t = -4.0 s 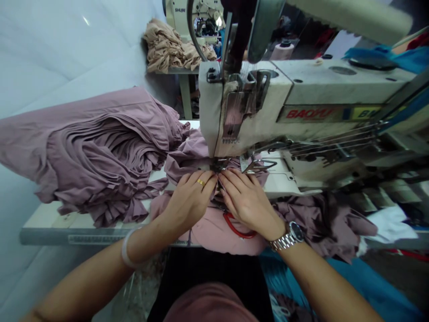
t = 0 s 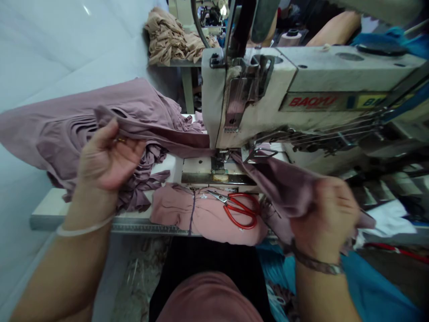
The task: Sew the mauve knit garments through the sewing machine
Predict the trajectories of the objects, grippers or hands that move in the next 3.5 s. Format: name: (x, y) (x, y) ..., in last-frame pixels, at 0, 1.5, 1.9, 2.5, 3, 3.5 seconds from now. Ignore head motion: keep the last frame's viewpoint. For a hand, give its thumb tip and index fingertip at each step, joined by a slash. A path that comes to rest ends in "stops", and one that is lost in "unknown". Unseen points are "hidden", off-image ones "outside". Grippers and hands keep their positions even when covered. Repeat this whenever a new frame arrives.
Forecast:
mauve knit garment piece: (198, 145) (192, 156) (191, 156) (192, 155) (193, 154) (197, 155)
left hand: (128, 126)/(138, 128) (204, 187)/(216, 178) (209, 188)/(218, 174) (209, 187)/(217, 173) (209, 183)/(216, 170) (212, 184)/(217, 176)
right hand: (308, 180)/(291, 171) (232, 190)/(226, 172) (232, 186)/(225, 173) (227, 191)/(221, 180) (221, 186)/(219, 170) (225, 185)/(218, 176)

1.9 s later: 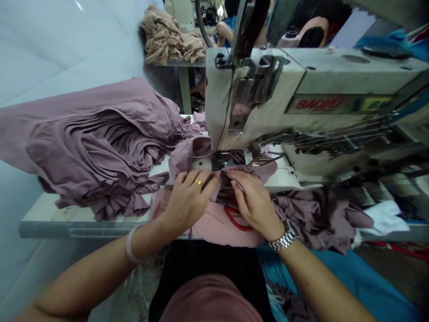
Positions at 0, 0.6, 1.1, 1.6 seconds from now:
right hand: (234, 188)/(226, 175) (228, 193)/(221, 182) (222, 188)/(220, 172) (227, 187)/(219, 178)

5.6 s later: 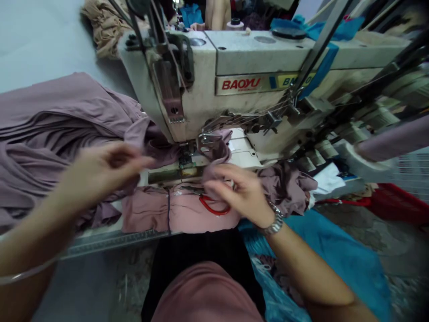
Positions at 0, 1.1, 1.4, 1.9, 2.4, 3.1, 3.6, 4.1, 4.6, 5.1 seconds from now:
mauve knit garment piece: (147, 148) (157, 155) (154, 146) (156, 151) (156, 152) (158, 151) (157, 150) (157, 148) (157, 147) (156, 144)
left hand: (149, 168)/(145, 163) (188, 191)/(193, 187) (168, 172)/(178, 164) (181, 184)/(189, 171) (179, 180)/(187, 167) (179, 181)/(186, 167) (178, 178)/(186, 164) (179, 179)/(186, 166) (185, 177)/(185, 170) (184, 174)/(185, 166)
right hand: (218, 178)/(213, 174) (205, 175)/(203, 158) (206, 181)/(197, 168) (202, 182)/(195, 168) (199, 182)/(191, 166) (195, 181)/(189, 166) (195, 180)/(188, 166) (193, 177)/(188, 165) (192, 174)/(187, 169) (193, 166)/(189, 163)

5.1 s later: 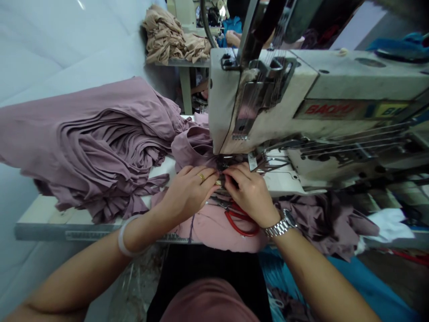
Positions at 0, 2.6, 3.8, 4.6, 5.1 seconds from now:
mauve knit garment piece: hidden (192, 142) (191, 150) (193, 157) (194, 160)
left hand: (218, 186)/(219, 177) (165, 154)/(175, 141) (121, 136)/(142, 141) (210, 194)/(221, 180) (214, 192)/(220, 179)

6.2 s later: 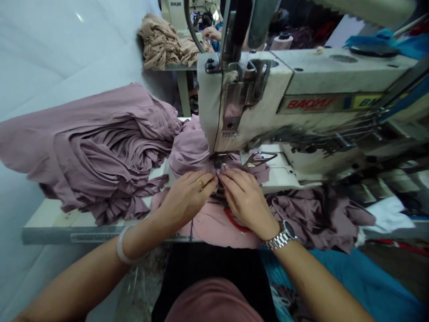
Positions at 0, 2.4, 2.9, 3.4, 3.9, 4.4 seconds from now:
mauve knit garment piece: (193, 157) (197, 146) (197, 146) hidden hidden hidden
mauve knit garment piece: hidden hidden (192, 131) (199, 143) (191, 151) (197, 166)

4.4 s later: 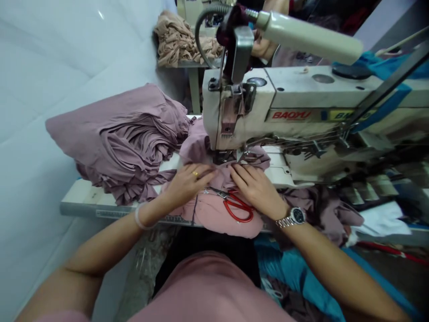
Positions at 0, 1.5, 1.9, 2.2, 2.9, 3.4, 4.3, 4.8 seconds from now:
mauve knit garment piece: (201, 161) (195, 151) (196, 151) (196, 149) (197, 152) (197, 149) (198, 144) (198, 144)
left hand: (209, 182)/(217, 173) (213, 184)/(217, 171) (211, 182)/(218, 170) (214, 181)/(218, 168) (215, 181)/(218, 172) (216, 182)/(217, 169) (204, 163)/(202, 154) (197, 99)/(193, 102)
right hand: (235, 184)/(227, 169) (223, 186)/(221, 169) (224, 186)/(220, 171) (223, 182)/(219, 168) (223, 180)/(220, 173) (224, 170)/(220, 167) (235, 178)/(228, 169) unknown

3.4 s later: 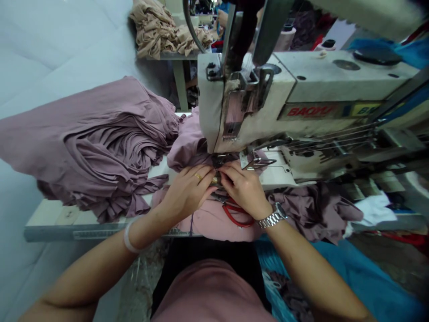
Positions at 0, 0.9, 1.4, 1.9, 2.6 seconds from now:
mauve knit garment piece: hidden hidden (187, 110) (180, 140) (187, 145)
left hand: (214, 188)/(215, 174) (200, 169)/(196, 159) (187, 95)/(181, 99) (139, 144)/(151, 135) (145, 158)/(149, 153)
right hand: (222, 175)/(217, 171) (235, 182)/(226, 173) unknown

